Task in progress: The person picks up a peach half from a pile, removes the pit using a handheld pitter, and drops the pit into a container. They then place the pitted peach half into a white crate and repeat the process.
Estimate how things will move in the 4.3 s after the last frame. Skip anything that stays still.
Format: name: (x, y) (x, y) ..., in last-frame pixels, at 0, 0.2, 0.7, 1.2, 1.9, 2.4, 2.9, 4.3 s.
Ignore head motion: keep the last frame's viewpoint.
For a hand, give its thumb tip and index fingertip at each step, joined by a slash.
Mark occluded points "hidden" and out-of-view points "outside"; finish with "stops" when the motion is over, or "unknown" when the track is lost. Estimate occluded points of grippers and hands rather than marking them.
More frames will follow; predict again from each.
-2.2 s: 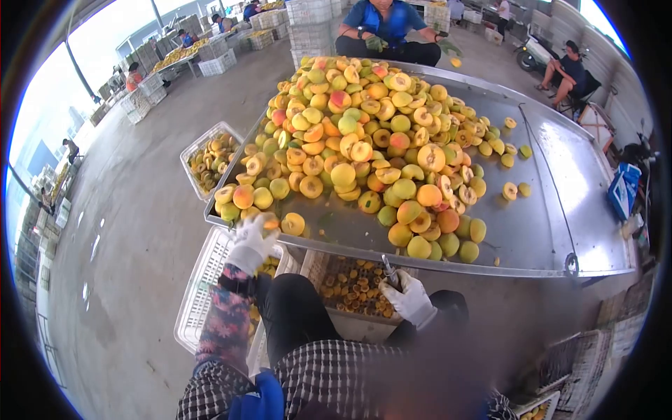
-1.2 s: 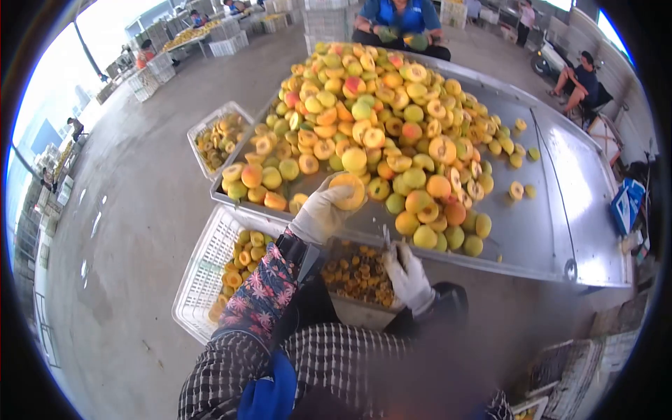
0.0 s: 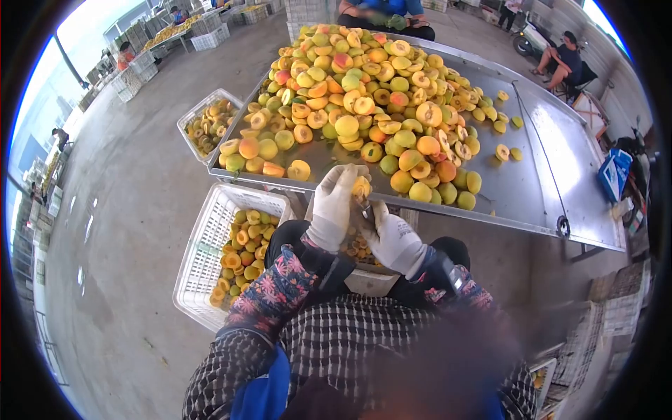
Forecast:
metal handheld pitter: (366, 210) (361, 216) (356, 227) (368, 211) (367, 204) (371, 213) (371, 209) (384, 220)
yellow-orange peach half: (360, 188) (358, 194) (356, 209) (371, 197) (365, 190) (372, 200) (370, 199) (298, 186)
left hand: (350, 169)/(362, 171) (349, 176)/(361, 179) (357, 186)/(363, 198) (373, 172)/(376, 184) (353, 162)/(368, 179) (367, 170)/(375, 185) (358, 171)/(372, 185) (301, 172)/(301, 165)
right hand: (363, 225)/(370, 209) (358, 236)/(361, 222) (353, 242)/(357, 236) (368, 222)/(366, 227) (364, 216)/(361, 215) (368, 226)/(367, 225) (369, 216)/(365, 226) (391, 233)/(390, 220)

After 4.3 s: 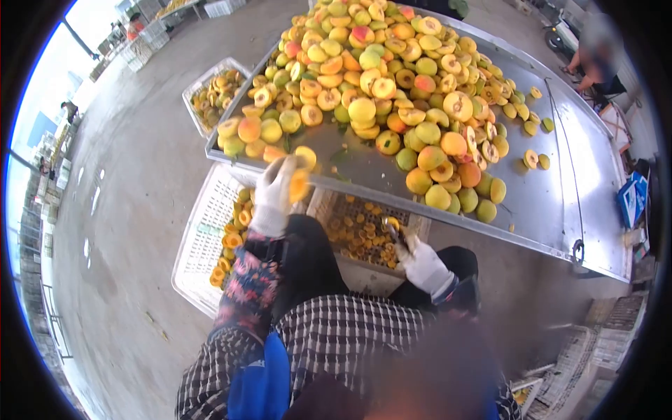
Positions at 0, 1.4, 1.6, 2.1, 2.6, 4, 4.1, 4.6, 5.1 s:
metal handheld pitter: (394, 230) (383, 198) (385, 199) (382, 201) (383, 203) (385, 203) (386, 201) (381, 203) (392, 214)
large yellow peach half: (361, 109) (369, 182) (373, 184) (370, 187) (373, 189) (385, 183) (385, 181) (382, 190) (374, 190)
left hand: (301, 171)/(303, 160) (349, 156)/(375, 156) (350, 159)/(376, 158) (353, 167)/(371, 157) (352, 163)/(379, 162) (382, 144)/(397, 175) (380, 143)/(399, 172) (397, 161)/(397, 185) (385, 163)/(389, 175)
right hand: (400, 246)/(400, 230) (381, 220)/(392, 203) (383, 223)/(394, 203) (378, 225)/(386, 207) (384, 224)/(395, 207) (385, 216)/(386, 200) (388, 214)/(390, 198) (380, 217)/(378, 207) (400, 221)/(389, 235)

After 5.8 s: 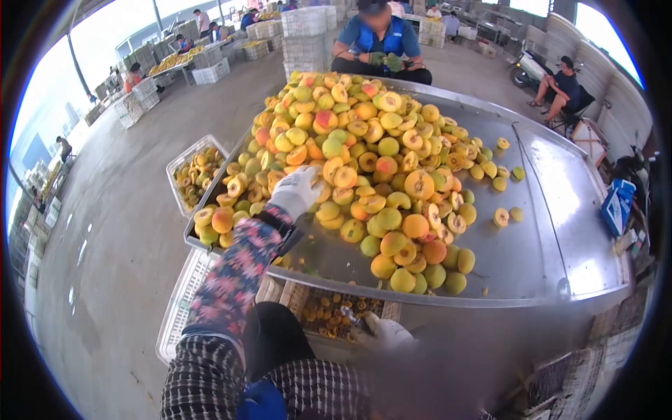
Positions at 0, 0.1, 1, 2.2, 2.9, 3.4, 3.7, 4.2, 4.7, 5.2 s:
metal handheld pitter: (352, 317) (352, 318) (367, 278) (336, 297) (333, 304) (334, 310) (331, 319) (345, 322) (319, 328) (309, 324)
large orange peach half: hidden hidden (322, 235) (323, 284) (327, 289) (330, 292) (330, 286) (193, 275) hidden hidden
left hand: (321, 185)/(315, 169) (333, 170)/(325, 159) (303, 223)/(324, 212) (305, 268)/(321, 258) (323, 261)/(338, 270) (329, 261)/(342, 275) (317, 254)/(334, 263) (188, 282)/(195, 261) (248, 300)/(245, 288) (256, 297)/(254, 293)
right hand: (357, 333)/(365, 325) (357, 333)/(365, 325) (361, 302)/(359, 289) (331, 314)/(342, 303) (330, 321)/(334, 306) (335, 319)/(325, 327) (346, 323)/(328, 337) (348, 331)/(345, 338) (321, 334)/(325, 340) (309, 329)/(315, 335)

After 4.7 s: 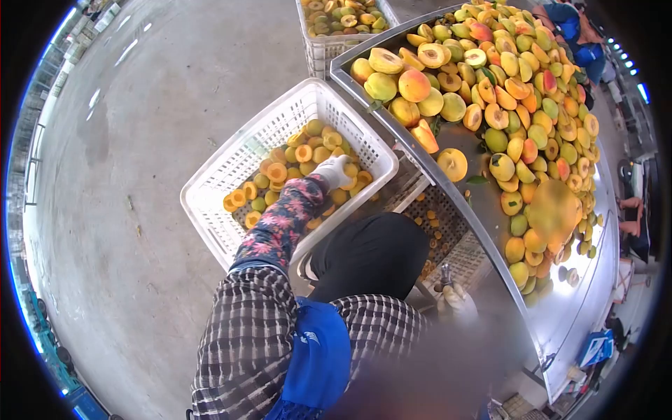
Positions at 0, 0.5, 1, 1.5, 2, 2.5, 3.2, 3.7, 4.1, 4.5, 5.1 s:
metal handheld pitter: (445, 276) (435, 265) (438, 267) (445, 266) (455, 278) (539, 281) (537, 292) (537, 286) (511, 292) (506, 292) (486, 294)
yellow peach half: (472, 118) (472, 118) (472, 118) (472, 118) (489, 163) (503, 226) (501, 255) (493, 261) (492, 252) (496, 260) (483, 260)
left hand: (347, 179)/(348, 161) (353, 177)/(348, 169) (345, 162)/(345, 149) (523, 142)/(522, 127) (500, 139)/(495, 113) (545, 245)/(544, 223) (534, 276)/(535, 279) (523, 262)/(526, 266) (525, 255)/(525, 260) (530, 268)/(527, 274) (523, 262)/(513, 275)
right hand: (448, 287)/(441, 290) (438, 274)/(432, 278) (438, 277)/(432, 280) (444, 283)/(439, 276) (460, 297)/(450, 291) (522, 294)/(533, 280) (521, 306)/(534, 292) (522, 297)/(522, 288) (503, 306)/(510, 297) (495, 308)/(503, 295) (484, 304)/(481, 286)

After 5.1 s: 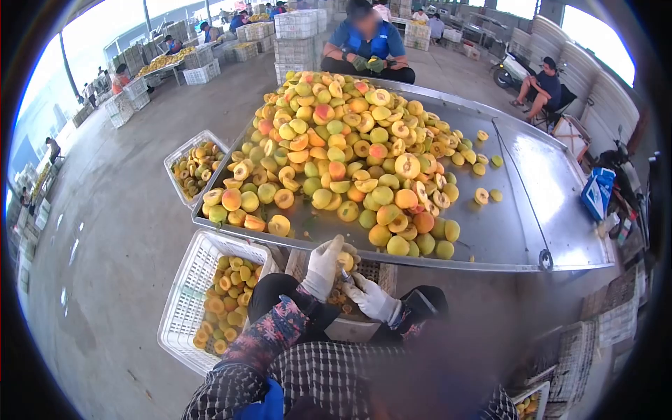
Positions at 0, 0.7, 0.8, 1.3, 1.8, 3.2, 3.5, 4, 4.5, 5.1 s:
metal handheld pitter: (345, 278) (357, 275) (361, 278) (352, 285) (341, 249) (344, 265) (352, 275) (353, 292) (347, 296) (345, 234)
yellow peach half: (344, 261) (315, 257) hidden hidden hidden hidden hidden hidden hidden hidden
orange peach half: hidden hidden hidden hidden (308, 215) (341, 251) (341, 251) hidden hidden hidden
small yellow peach half: (284, 197) (284, 197) (284, 197) (284, 197) (284, 197) (284, 197) (284, 197) (284, 197) (298, 194) (337, 237)
left hand: (340, 237)/(351, 251) (315, 239)/(317, 240) (287, 243)/(278, 233) (289, 199)/(281, 186) (301, 200)/(312, 195) (326, 218)/(346, 237) (324, 218)/(340, 232) (264, 200)/(257, 189) (301, 197)/(291, 181) (328, 229)/(343, 221)
right hand: (345, 285)/(340, 277) (361, 285)/(357, 293) (363, 289)/(363, 294) (353, 295)/(355, 301) (344, 269)/(344, 258) (352, 269)/(339, 285) (364, 274)/(351, 290) (354, 307)/(357, 293) (350, 308)/(353, 299) (340, 254)/(351, 238)

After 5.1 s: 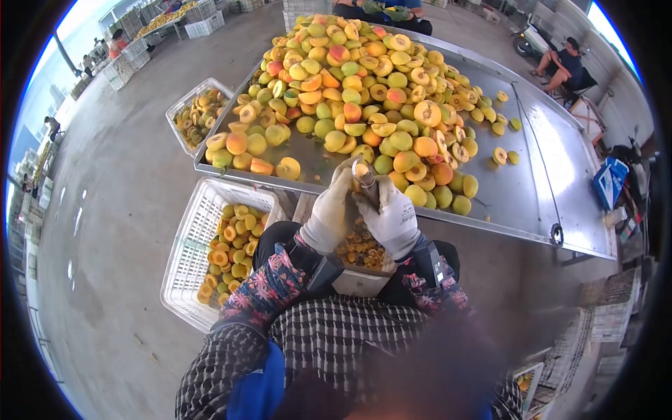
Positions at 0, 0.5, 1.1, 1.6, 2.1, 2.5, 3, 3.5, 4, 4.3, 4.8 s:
metal handheld pitter: (364, 177) (375, 201) (364, 209) (365, 207) (361, 216) (366, 220) (380, 234) (377, 237) (383, 213) (363, 191) (360, 195)
small yellow peach half: (355, 181) (356, 194) (358, 196) (361, 193) (363, 205) (363, 206) hidden hidden hidden hidden hidden
yellow peach half: (335, 141) (335, 141) (335, 141) (335, 141) (335, 141) (335, 141) (335, 141) (340, 137) (327, 154) (351, 179) (354, 182)
left hand: (345, 170)/(361, 163) (339, 173)/(358, 172) (345, 175)/(359, 180) (345, 168)/(366, 179) (361, 172)/(367, 193) (354, 171)/(363, 187) (253, 170)/(251, 164) (344, 141)/(338, 128) (308, 135)/(329, 142) (331, 159)/(352, 158) (336, 171)/(350, 160)
right hand: (358, 199)/(371, 182) (374, 216)/(377, 211) (360, 225)/(369, 213) (361, 226)/(363, 214) (367, 224)/(357, 237) (372, 225)/(361, 240) (380, 246)/(383, 226) (380, 250)/(382, 228) (382, 227)/(391, 200) (362, 208)/(373, 192) (357, 214)/(365, 204)

